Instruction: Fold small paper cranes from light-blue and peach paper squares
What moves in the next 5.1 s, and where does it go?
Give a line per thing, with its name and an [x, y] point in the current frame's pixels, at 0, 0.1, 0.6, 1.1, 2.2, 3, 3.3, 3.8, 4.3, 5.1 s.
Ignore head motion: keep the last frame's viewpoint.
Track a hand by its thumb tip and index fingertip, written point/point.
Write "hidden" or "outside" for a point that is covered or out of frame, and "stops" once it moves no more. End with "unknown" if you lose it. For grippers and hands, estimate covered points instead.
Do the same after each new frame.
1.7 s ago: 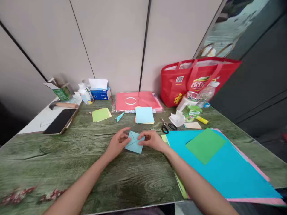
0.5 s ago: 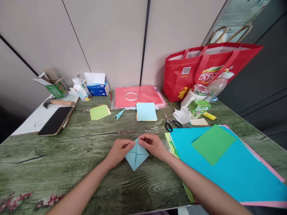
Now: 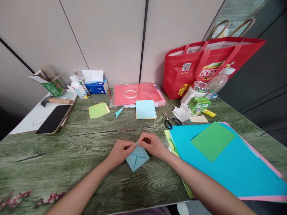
light-blue folded origami paper: [137, 156] [137, 158] [132, 143] [134, 136] [135, 138] [137, 143] [138, 144] [137, 143] [135, 141] [135, 141]
left hand: [137, 145]/[127, 154] [138, 145]/[127, 155] [130, 134]/[130, 139] [131, 135]/[133, 137] [130, 135]/[126, 134] [128, 139]/[132, 140] [130, 146]/[135, 147] [134, 155]/[136, 155] [132, 149]/[135, 151] [132, 144]/[134, 148]
right hand: [137, 143]/[139, 146] [138, 142]/[141, 146] [137, 140]/[142, 145] [141, 133]/[142, 138] [140, 140]/[143, 135] [145, 143]/[137, 139] [145, 144]/[137, 142] [140, 156]/[138, 149] [140, 147]/[140, 149] [140, 144]/[140, 144]

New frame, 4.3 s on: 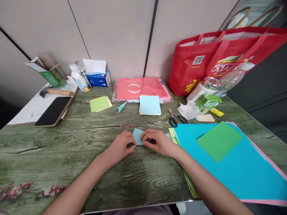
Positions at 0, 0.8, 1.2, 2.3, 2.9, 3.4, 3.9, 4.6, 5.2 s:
right hand: [144, 144]/[143, 146] [143, 140]/[143, 141] [143, 140]/[143, 141] [143, 139]/[139, 140] [146, 140]/[136, 142] [144, 139]/[138, 134] [144, 139]/[136, 136] [142, 142]/[140, 141] [149, 143]/[147, 145]

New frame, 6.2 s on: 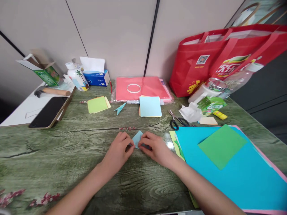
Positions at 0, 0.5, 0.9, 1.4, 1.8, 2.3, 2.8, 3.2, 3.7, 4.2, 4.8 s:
light-blue folded origami paper: [137, 140] [137, 140] [138, 141] [143, 142] [143, 144] [143, 147] stops
left hand: [133, 144]/[134, 147] [127, 142]/[128, 144] [125, 138]/[128, 138] [132, 143]/[137, 143] [136, 148]/[138, 146] [137, 150]/[140, 148] [137, 149]/[140, 149] [136, 149]/[139, 148] [134, 152]/[139, 146] stops
right hand: [142, 147]/[139, 147] [142, 147]/[139, 147] [143, 146]/[141, 147] [148, 139]/[142, 131] [146, 142]/[142, 133] [145, 139]/[141, 139] [144, 147]/[137, 143] [145, 147]/[139, 145] [145, 147]/[139, 147] [145, 146]/[141, 150] [147, 151]/[140, 148]

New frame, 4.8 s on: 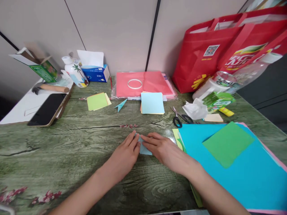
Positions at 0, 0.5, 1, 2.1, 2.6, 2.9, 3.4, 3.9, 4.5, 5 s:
light-blue folded origami paper: [143, 146] [144, 147] [143, 147] [144, 146] [144, 146] [144, 146] [145, 146] [144, 145] [143, 148] [142, 140]
left hand: [134, 152]/[139, 145] [140, 153]/[142, 142] [136, 149]/[140, 146] [135, 148]/[140, 137] [135, 148]/[140, 137] [136, 149]/[140, 137] [136, 148]/[140, 137] [135, 147]/[139, 137] [133, 145]/[139, 138] [142, 144]/[139, 138]
right hand: [150, 149]/[141, 146] [148, 150]/[145, 149] [149, 150]/[142, 148] [149, 148]/[143, 149] [148, 143]/[141, 142] [148, 142]/[142, 142] [154, 145]/[153, 150] unknown

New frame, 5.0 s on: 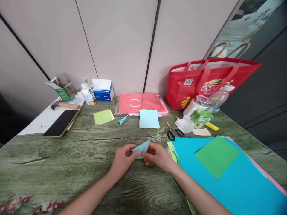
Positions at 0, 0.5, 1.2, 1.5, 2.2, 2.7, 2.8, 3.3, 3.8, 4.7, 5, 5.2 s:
light-blue folded origami paper: [141, 149] [138, 152] [137, 154] [137, 154] [143, 164] [141, 161] [142, 161] [140, 152] [141, 150] [140, 156] stops
left hand: [141, 152]/[139, 148] [143, 155]/[139, 155] [145, 160]/[140, 159] [145, 159]/[140, 159] [148, 159]/[150, 169] [145, 153]/[147, 164] [143, 151]/[144, 163] [143, 151]/[142, 151] [141, 150]/[140, 154] [143, 153]/[137, 160] [143, 153]/[136, 160] [143, 153]/[138, 155]
right hand: [140, 154]/[143, 154] [141, 154]/[143, 151] [148, 149]/[149, 144] [155, 141]/[155, 136] [145, 148]/[144, 146] [142, 151]/[145, 150] [142, 151]/[143, 151] [142, 155]/[142, 143] [143, 153]/[145, 142] [142, 153]/[143, 149] [141, 153]/[144, 149] [142, 153]/[146, 149]

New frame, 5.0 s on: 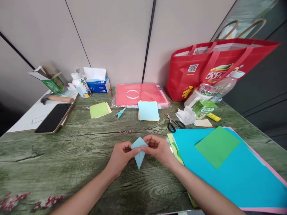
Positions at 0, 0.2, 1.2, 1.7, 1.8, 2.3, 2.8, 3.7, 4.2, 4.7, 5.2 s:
left hand: [142, 148]/[134, 155] [142, 148]/[136, 150] [138, 148]/[138, 146] stops

